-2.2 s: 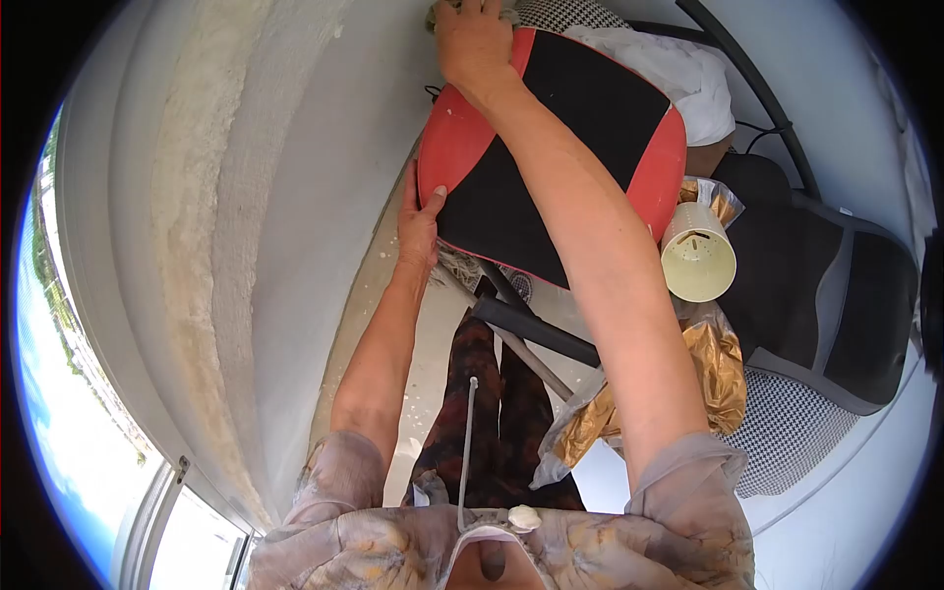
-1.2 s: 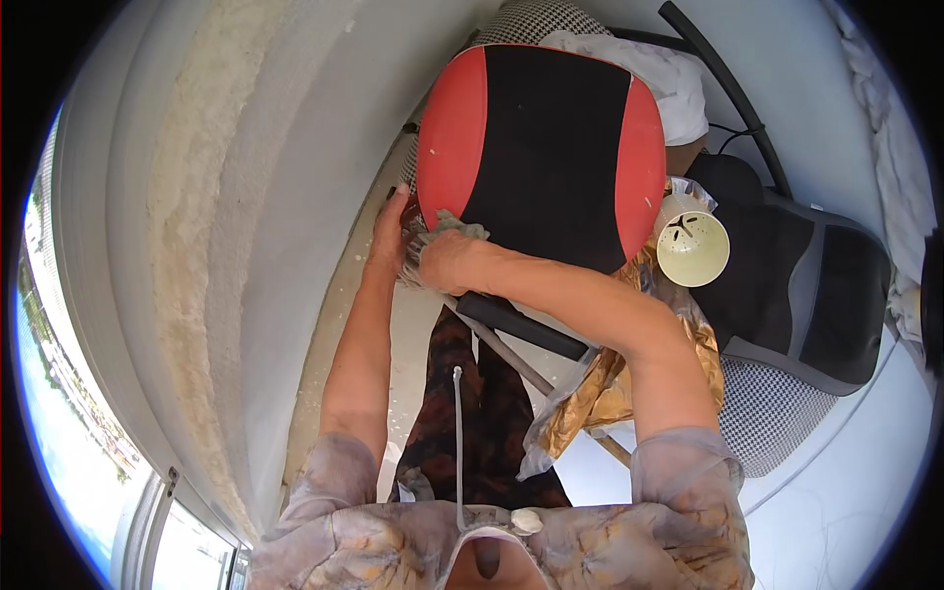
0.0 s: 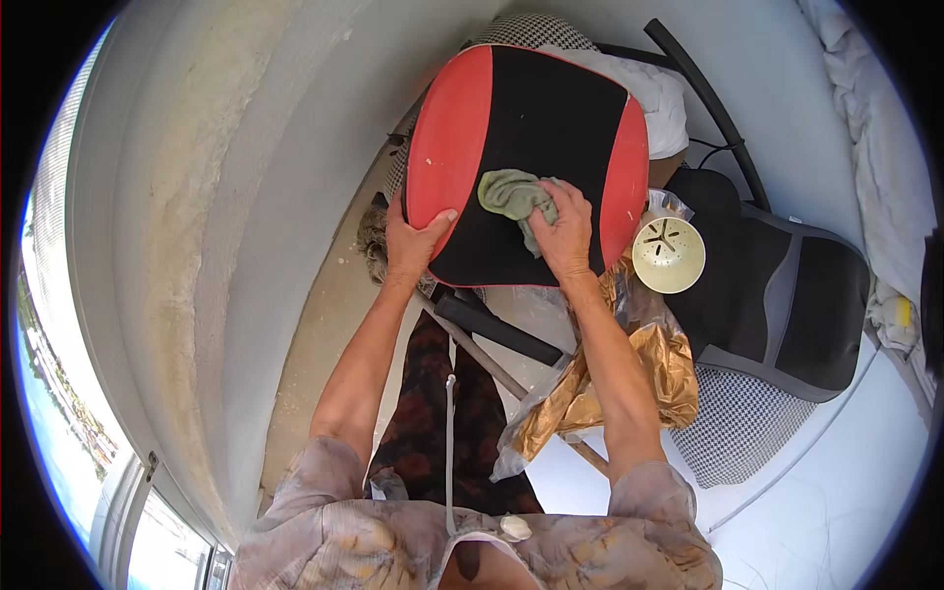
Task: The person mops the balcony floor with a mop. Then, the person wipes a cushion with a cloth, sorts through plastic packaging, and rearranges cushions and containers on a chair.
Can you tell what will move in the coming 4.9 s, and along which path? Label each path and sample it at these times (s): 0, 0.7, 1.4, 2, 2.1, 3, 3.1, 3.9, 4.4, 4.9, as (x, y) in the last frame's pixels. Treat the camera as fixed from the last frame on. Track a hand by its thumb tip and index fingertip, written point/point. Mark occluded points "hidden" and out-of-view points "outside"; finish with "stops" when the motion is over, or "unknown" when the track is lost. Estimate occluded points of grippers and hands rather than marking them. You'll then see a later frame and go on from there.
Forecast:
red and black cushion: (527, 159) (564, 194) (584, 212) (580, 211) (560, 207) (529, 217) (526, 214) (553, 207) (570, 232) (588, 228)
green cloth: (516, 199) (515, 51) (633, 81) (695, 193) (680, 210) (511, 194) (469, 206) (419, 241) (483, 287) (504, 310)
left hand: (452, 214)/(413, 191) (506, 255)/(451, 198) (522, 269)/(443, 198) (507, 254)/(437, 183) (483, 230)/(421, 172) (428, 236)/(426, 224) (448, 253)/(423, 218) (377, 233)/(406, 201) (502, 237)/(470, 212) (517, 214)/(489, 212)
right hand: (535, 210)/(541, 185) (552, 49)/(567, 36) (639, 75)/(649, 82) (687, 160)/(682, 175) (685, 191)/(681, 207) (526, 205)/(523, 183) (510, 184)/(507, 159) (420, 254)/(416, 240) (447, 308)/(441, 291) (469, 330)/(464, 319)

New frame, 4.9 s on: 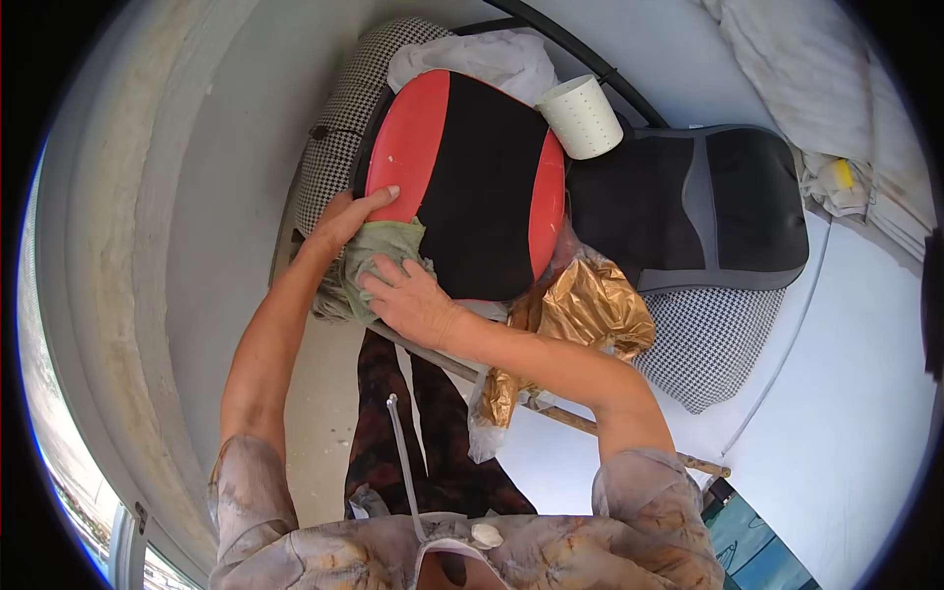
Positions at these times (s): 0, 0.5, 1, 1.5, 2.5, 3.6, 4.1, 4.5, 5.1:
red and black cushion: (465, 180) (462, 182) (417, 177) (418, 177) (413, 166) (394, 169) (414, 157) (419, 152) (424, 148)
green cloth: (381, 257) (517, 258) (486, 240) (424, 198) stops
cream perforated plastic pot: (580, 117) (580, 117) (580, 117) (580, 117) (575, 153) (473, 167) (355, 225) stops
left hand: (398, 189)/(382, 201) (391, 147)/(368, 160) (313, 142)/(293, 153) (330, 190)/(306, 179) (325, 193)/(300, 180) (330, 190)/(301, 178) (319, 180)/(301, 179) (321, 183)/(297, 182) (321, 183)/(305, 175)
right hand: (390, 312)/(382, 304) (541, 274)/(530, 272) (499, 253)/(508, 236) (446, 237)/(446, 211) (574, 194)/(589, 186) (501, 212)/(491, 201) (393, 259)/(394, 240) (464, 201)/(452, 185) (483, 85)/(527, 55)

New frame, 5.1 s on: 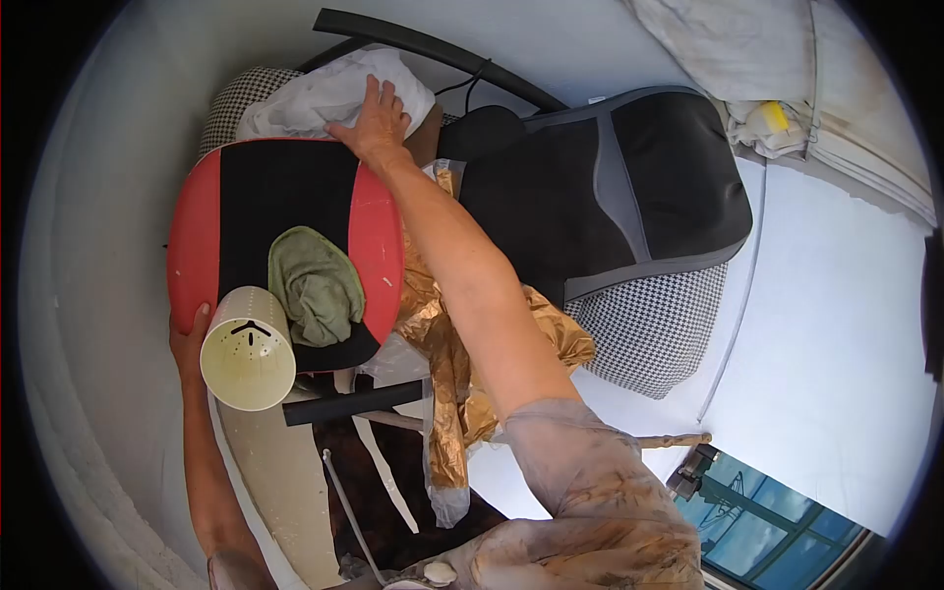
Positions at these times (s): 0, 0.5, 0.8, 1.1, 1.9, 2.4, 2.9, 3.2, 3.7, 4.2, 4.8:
white plastic bag: (332, 100) (331, 102) (397, 107) (458, 170) (545, 231) (559, 301) (544, 348) (533, 386) (408, 431) (372, 409) (399, 392)
gold and clear plastic bag with yarn: (450, 332) (450, 332) (450, 332) (450, 332) (450, 332) (450, 332) (450, 332) (450, 332) (450, 332) (462, 354) (458, 383)
left hand: (205, 304)/(190, 294) (205, 307)/(184, 295) (205, 308)/(180, 296) (205, 307)/(185, 297) (203, 304)/(192, 303) (192, 318)/(193, 311) (172, 346)/(155, 344) (400, 421)/(357, 353) (363, 406)/(369, 387) (345, 392)/(324, 368) (405, 384)/(389, 370)
right hand: (334, 132)/(377, 78) (387, 112)/(384, 113) (518, 133)/(516, 134) (540, 189)/(530, 188) (573, 266)/(580, 248) (607, 330)/(611, 318) (588, 371)/(594, 357) (566, 385)/(555, 364) (486, 443)/(482, 409) (506, 367)/(534, 326) (471, 409)/(472, 401)

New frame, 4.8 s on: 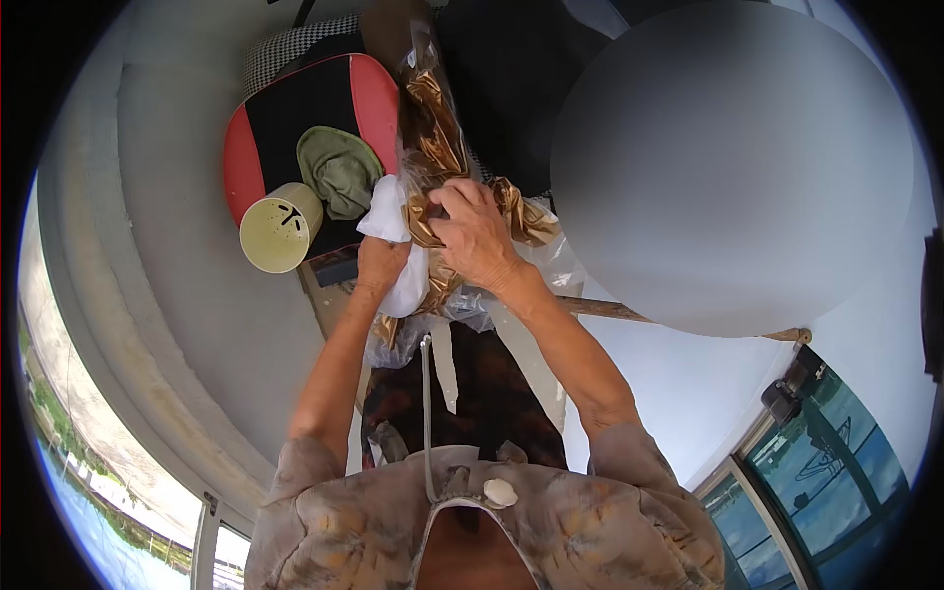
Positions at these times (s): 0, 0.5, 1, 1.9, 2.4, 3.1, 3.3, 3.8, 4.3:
white plastic bag: (394, 236) (370, 225) (363, 226) (377, 224) (376, 228) (414, 187) (416, 199) (388, 219) (388, 219)
gold and clear plastic bag with yarn: (450, 221) (429, 173) (437, 176) (495, 183) (591, 204) (614, 226) (631, 226) (690, 232) (681, 233)
left hand: (410, 233)/(400, 224) (385, 231)/(382, 225) (382, 255)/(379, 246) (378, 224)/(378, 223) (379, 224)/(376, 232) (445, 181)/(394, 138) (432, 209)/(425, 167) (507, 166)/(497, 151) (523, 153)/(543, 156)
right hand: (442, 237)/(441, 228) (412, 131)/(471, 83) (434, 121)/(450, 121) (551, 135)/(551, 126) (676, 201)/(680, 186) (700, 223)/(704, 206) (740, 216)/(744, 197) (793, 244)/(802, 224) unknown

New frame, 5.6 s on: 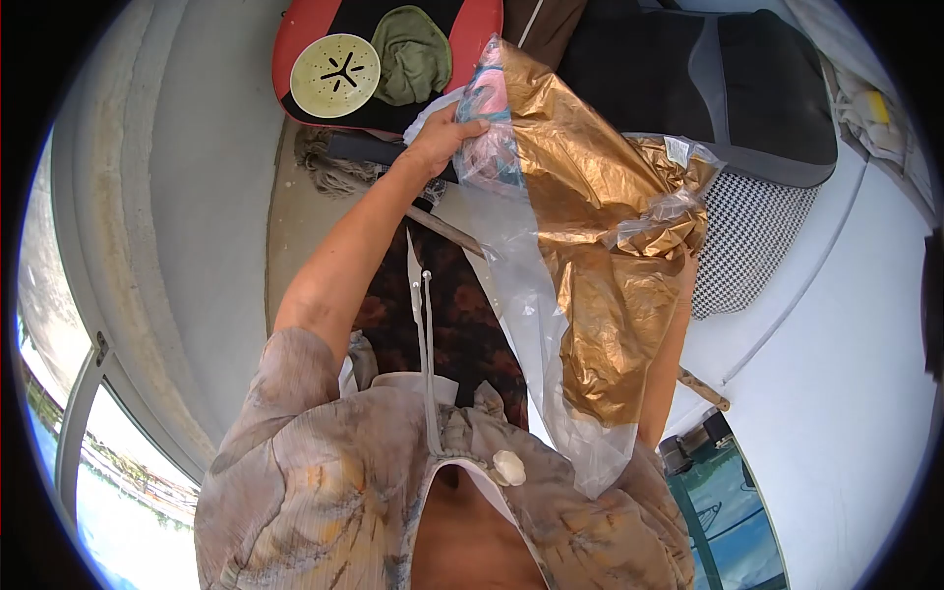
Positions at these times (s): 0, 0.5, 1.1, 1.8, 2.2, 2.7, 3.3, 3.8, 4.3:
gold and clear plastic bag with yarn: (590, 236) (601, 247) (581, 153) (542, 134) (518, 96) (490, 96) (519, 89) (521, 86) (527, 90)
left hand: (488, 123)/(488, 108) (479, 128)/(484, 108) (448, 144)/(447, 126) (439, 130)/(442, 130) (407, 91)/(410, 98) (396, 49)/(402, 47) (410, 31)/(403, 25) (453, 120)/(432, 96) (445, 100)/(449, 104)

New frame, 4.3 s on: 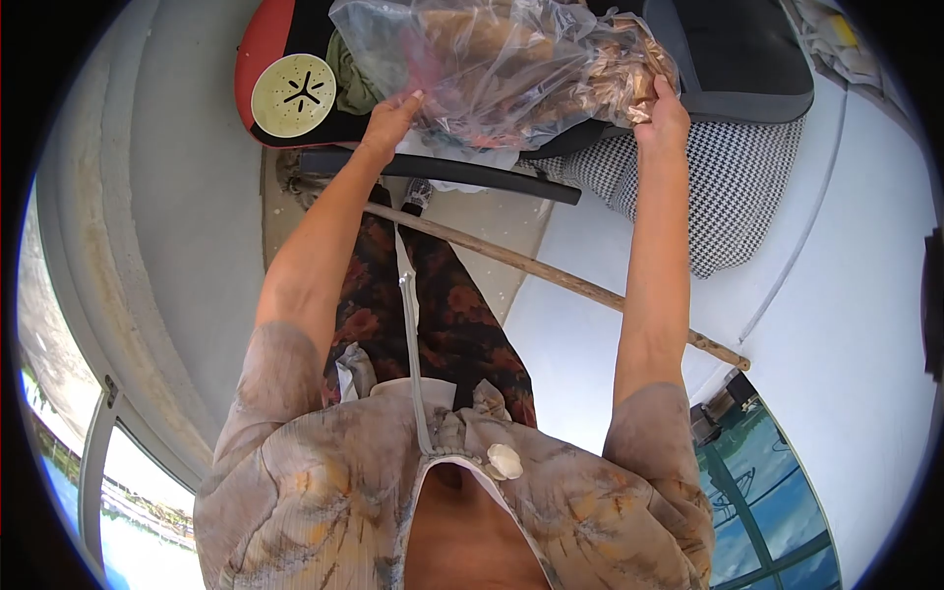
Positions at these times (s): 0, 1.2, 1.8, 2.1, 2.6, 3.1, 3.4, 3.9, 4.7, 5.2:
gold and clear plastic bag with yarn: (504, 68) (505, 58) (511, 71) (496, 76) (517, 110) (549, 135) (551, 143) (592, 165) (602, 143) (543, 118)
left hand: (420, 92)/(424, 97) (418, 56)/(422, 66) (425, 106)/(446, 119) (427, 125)/(452, 140) (448, 151)/(488, 160) (511, 196)/(546, 216) (449, 207)/(420, 215) (569, 220)/(589, 139) (551, 298)/(555, 154) (530, 209)/(498, 128)
right hand: (658, 75)/(651, 74) (661, 83)/(655, 81) (665, 148)/(672, 143) (567, 193)/(571, 134) (553, 227)/(529, 216) (589, 228)/(568, 207) (637, 254)/(615, 235) (683, 265)/(657, 238) (683, 246)/(648, 187) (628, 183)/(621, 174)

